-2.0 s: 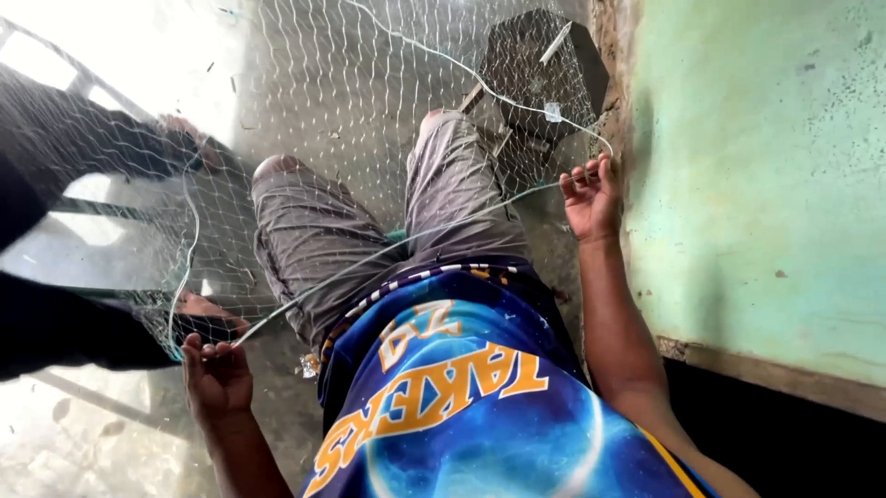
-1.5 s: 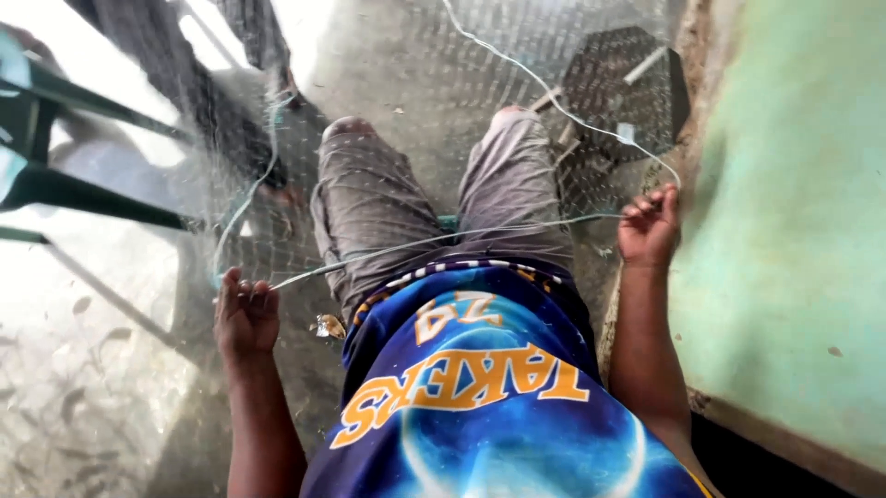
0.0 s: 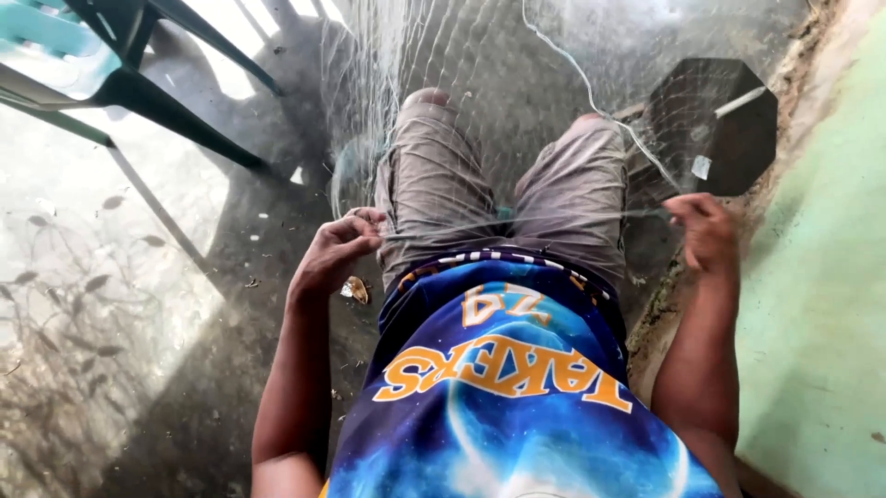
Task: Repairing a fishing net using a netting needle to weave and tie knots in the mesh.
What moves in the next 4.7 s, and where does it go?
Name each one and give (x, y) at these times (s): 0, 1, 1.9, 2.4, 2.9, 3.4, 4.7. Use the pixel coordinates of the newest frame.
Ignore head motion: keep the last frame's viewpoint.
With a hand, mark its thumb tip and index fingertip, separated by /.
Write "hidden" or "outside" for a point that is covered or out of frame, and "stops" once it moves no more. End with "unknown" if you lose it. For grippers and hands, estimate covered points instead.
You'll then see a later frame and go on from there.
fishing net with pale blue edge cord: (498, 104) (525, 105) (506, 113) (494, 121) (504, 124) (500, 123) (494, 119)
left hand: (387, 249)/(380, 244) (413, 218)/(404, 215) (410, 207)/(406, 205) (433, 221)/(421, 207) (438, 222)/(424, 201) (440, 223)/(426, 204) (453, 229)/(444, 214)
right hand: (663, 203)/(670, 201) (672, 199)/(661, 202) (616, 200)/(607, 208) (562, 200)/(554, 207) (608, 187)/(602, 188) (604, 184)/(589, 184) (541, 197)/(528, 196)

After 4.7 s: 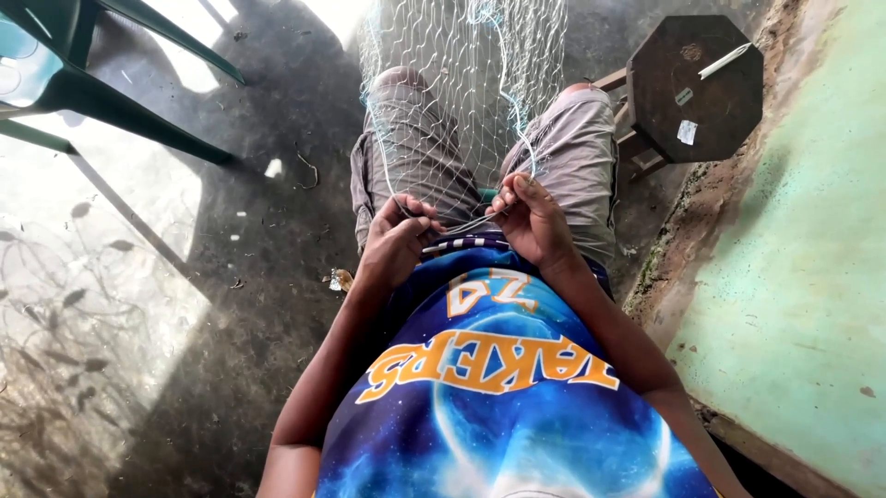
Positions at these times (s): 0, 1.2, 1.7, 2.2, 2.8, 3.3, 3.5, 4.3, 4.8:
fishing net with pale blue edge cord: (464, 100) (467, 89) (494, 105) (464, 105) (480, 104) (480, 111) (476, 106) (481, 60) (517, 37)
left hand: (430, 219)/(419, 205) (345, 210)/(347, 208) (367, 202)/(376, 189) (358, 191)/(361, 191) (409, 210)/(407, 208) (413, 200)/(411, 197) (420, 212)/(414, 203) (352, 208)/(355, 205) (370, 206)/(371, 204)
right hand: (519, 179)/(506, 179) (615, 160)/(614, 155) (627, 177)/(621, 178) (556, 205)/(552, 193) (584, 177)/(577, 183) (574, 177)/(565, 183) (569, 176)/(558, 181) (651, 141)/(643, 138) (677, 152)/(665, 151)

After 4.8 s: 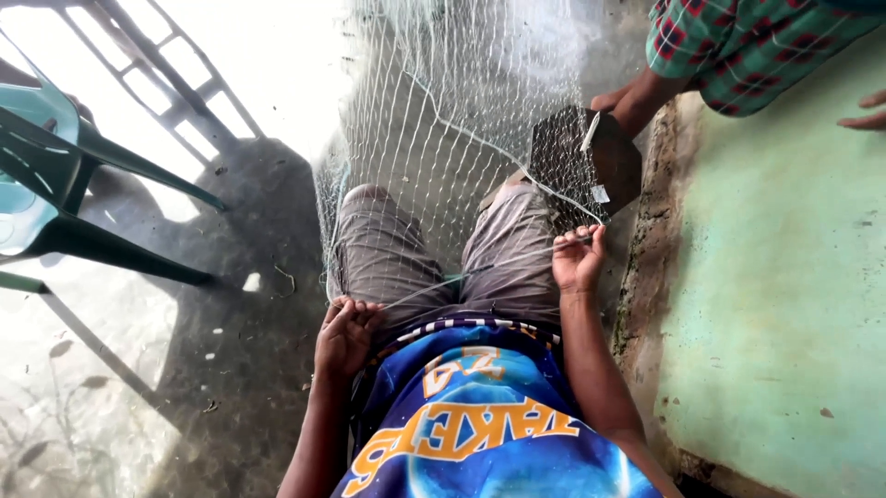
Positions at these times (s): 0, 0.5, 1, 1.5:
fishing net with pale blue edge cord: (457, 155) (431, 134) (412, 125) (347, 116)
left hand: (348, 304)/(349, 303) (299, 340)/(297, 335) (192, 354)/(185, 352) (95, 381)/(96, 388)
right hand: (604, 225)/(594, 225) (635, 169)/(631, 167) (688, 183)/(687, 184) (606, 187)/(600, 195)

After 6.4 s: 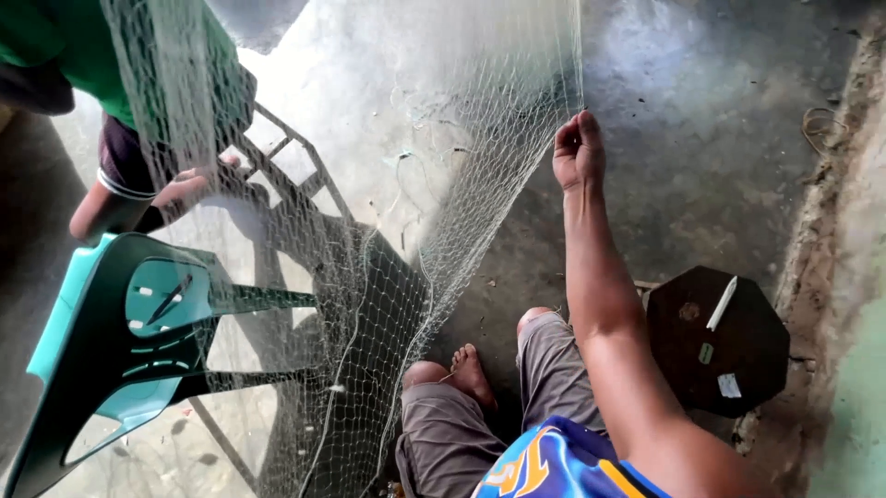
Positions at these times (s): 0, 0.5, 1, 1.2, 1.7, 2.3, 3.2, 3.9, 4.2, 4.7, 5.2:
fishing net with pale blue edge cord: (374, 235) (334, 267) (292, 301) (306, 306) (331, 431) outside (513, 400) (545, 377) (561, 400) (570, 421) (582, 405)
right hand: (584, 111)/(587, 113) (615, 205)/(615, 206) (599, 282)/(595, 281) (653, 279)/(640, 292) (545, 362)/(538, 359) (527, 465)/outside (816, 410)/(795, 402) (853, 462)/(826, 450) outside/(862, 464) outside (885, 450)/(871, 454)

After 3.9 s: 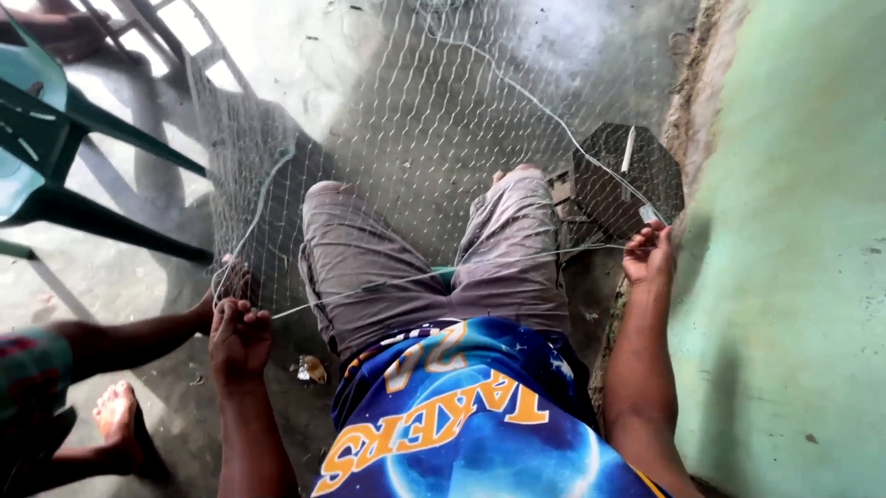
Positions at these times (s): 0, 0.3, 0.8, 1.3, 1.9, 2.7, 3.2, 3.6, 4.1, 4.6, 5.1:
fishing net with pale blue edge cord: (429, 152) (441, 164) (448, 171) (460, 169) (435, 151) (326, 197) stops
left hand: (225, 304)/(229, 305) (247, 317)/(250, 316) (271, 312)/(273, 306) (312, 298)/(303, 304) (314, 305)/(320, 279) (339, 305)/(331, 309) (323, 303)/(319, 304) (321, 301)/(317, 302) (331, 301)/(325, 302) (332, 302)/(326, 301) (344, 304)/(327, 307)
right hand: (673, 224)/(656, 220) (697, 222)/(678, 218) (739, 208)/(718, 206) (692, 197)/(682, 203) (636, 195)/(627, 193) (354, 306)/(351, 295) (407, 243)/(404, 251) (346, 317)/(338, 299) (340, 287)/(342, 290) stops

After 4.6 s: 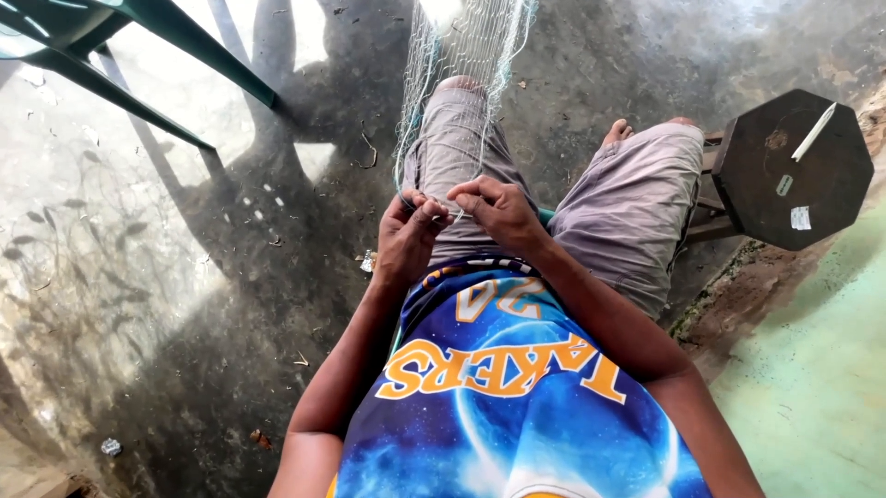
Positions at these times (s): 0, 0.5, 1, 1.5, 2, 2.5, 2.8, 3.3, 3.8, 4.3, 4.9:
left hand: (432, 205)/(425, 203) (443, 212)/(426, 209) (454, 205)/(425, 209) (452, 200)/(431, 205) (453, 201)/(425, 206) (445, 201)/(422, 207) (437, 190)/(412, 199) (429, 185)/(415, 195) (446, 200)/(421, 204) (439, 196)/(419, 199) (452, 201)/(424, 200)

